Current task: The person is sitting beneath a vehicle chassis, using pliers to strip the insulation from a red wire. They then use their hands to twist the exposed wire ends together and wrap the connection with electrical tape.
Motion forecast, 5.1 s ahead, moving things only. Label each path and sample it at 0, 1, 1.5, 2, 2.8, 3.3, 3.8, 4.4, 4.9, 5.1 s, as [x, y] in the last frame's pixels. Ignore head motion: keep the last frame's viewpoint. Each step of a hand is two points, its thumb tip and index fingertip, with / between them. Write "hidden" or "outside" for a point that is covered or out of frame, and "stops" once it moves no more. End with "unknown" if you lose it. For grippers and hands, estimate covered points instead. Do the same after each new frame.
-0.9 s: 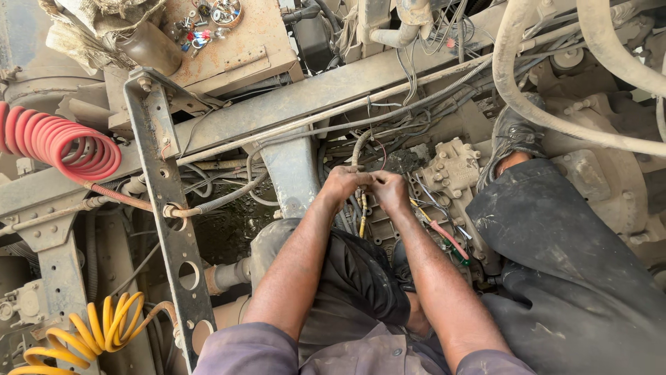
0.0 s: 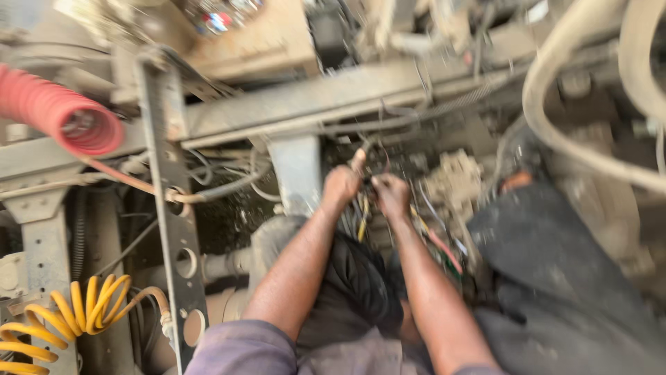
roll of black electrical tape: [360, 167] [369, 167] [366, 179] [369, 167] [367, 170] [366, 173] [369, 183] [367, 171] [369, 183] [369, 182]
left hand: [365, 153]/[355, 181] [364, 145]/[366, 168] [372, 188]/[362, 184] [369, 158]/[375, 173] [374, 180]/[369, 187] [368, 183]/[364, 180] [376, 190]/[365, 186] [365, 184]/[367, 176] [373, 195]/[366, 192] [390, 186]/[383, 181]

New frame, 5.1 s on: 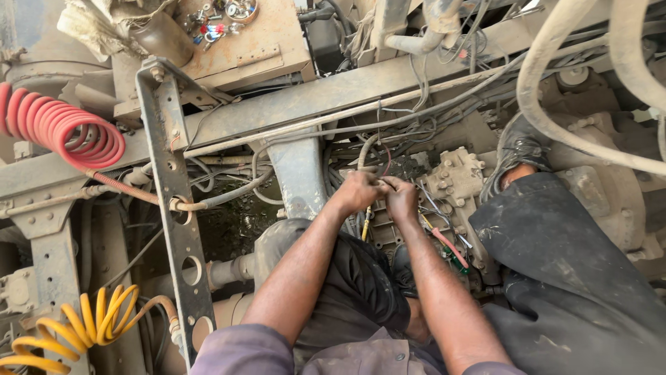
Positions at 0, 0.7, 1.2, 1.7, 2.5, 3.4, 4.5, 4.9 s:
roll of black electrical tape: [371, 182] [372, 179] [373, 176] [374, 174] [381, 171] [385, 182] [288, 105] [270, 115]
left hand: [392, 184]/[385, 181] [375, 188]/[370, 181] [387, 187]/[381, 194] [374, 190]/[370, 182] [378, 168]/[382, 179] [396, 192]/[384, 169] [305, 104]/[286, 89] [284, 122]/[267, 97]
right hand: [383, 186]/[379, 180] [382, 186]/[382, 180] [386, 185]/[383, 180] [384, 185]/[384, 183] [377, 191]/[378, 186] [393, 178]/[390, 176] [392, 185]/[389, 186] [412, 188]/[410, 185]

